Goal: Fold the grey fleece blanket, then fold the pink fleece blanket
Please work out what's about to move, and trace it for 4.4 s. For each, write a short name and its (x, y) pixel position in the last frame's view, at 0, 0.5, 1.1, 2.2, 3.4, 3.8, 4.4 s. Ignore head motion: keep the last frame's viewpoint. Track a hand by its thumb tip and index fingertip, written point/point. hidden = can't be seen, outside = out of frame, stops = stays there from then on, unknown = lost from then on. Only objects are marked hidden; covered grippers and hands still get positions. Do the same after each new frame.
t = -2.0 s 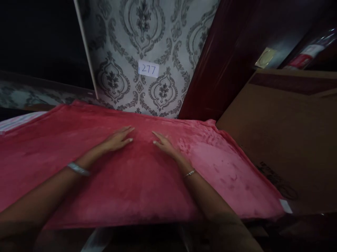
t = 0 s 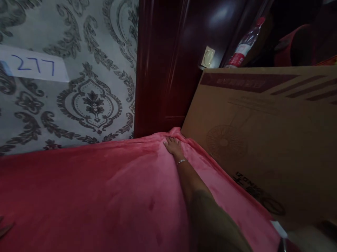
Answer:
pink fleece blanket: (90, 203) (90, 203) (90, 203) (90, 203) (48, 244) outside (54, 241)
right hand: (165, 142)/(167, 137) (154, 146)/(152, 141) (136, 156)/(139, 149) (94, 193)/(94, 179) stops

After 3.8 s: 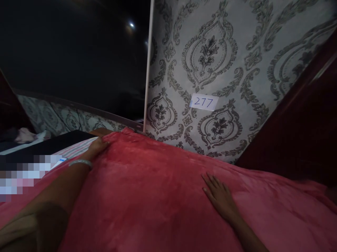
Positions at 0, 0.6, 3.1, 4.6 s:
left hand: (108, 141)/(102, 139) (134, 145)/(134, 143) unknown
right hand: (205, 188)/(202, 176) (205, 189)/(202, 177) (204, 188)/(202, 176) outside/(168, 226)

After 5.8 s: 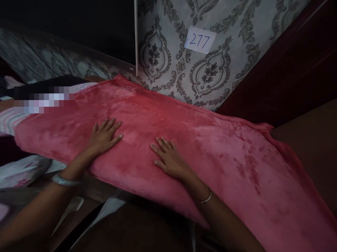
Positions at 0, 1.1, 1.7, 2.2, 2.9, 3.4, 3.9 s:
right hand: (153, 162)/(150, 146) (104, 231)/(113, 220) (147, 153)/(147, 155) (128, 187)/(133, 185) (146, 155)/(147, 136) (144, 162)/(143, 145) (142, 163)/(137, 146)

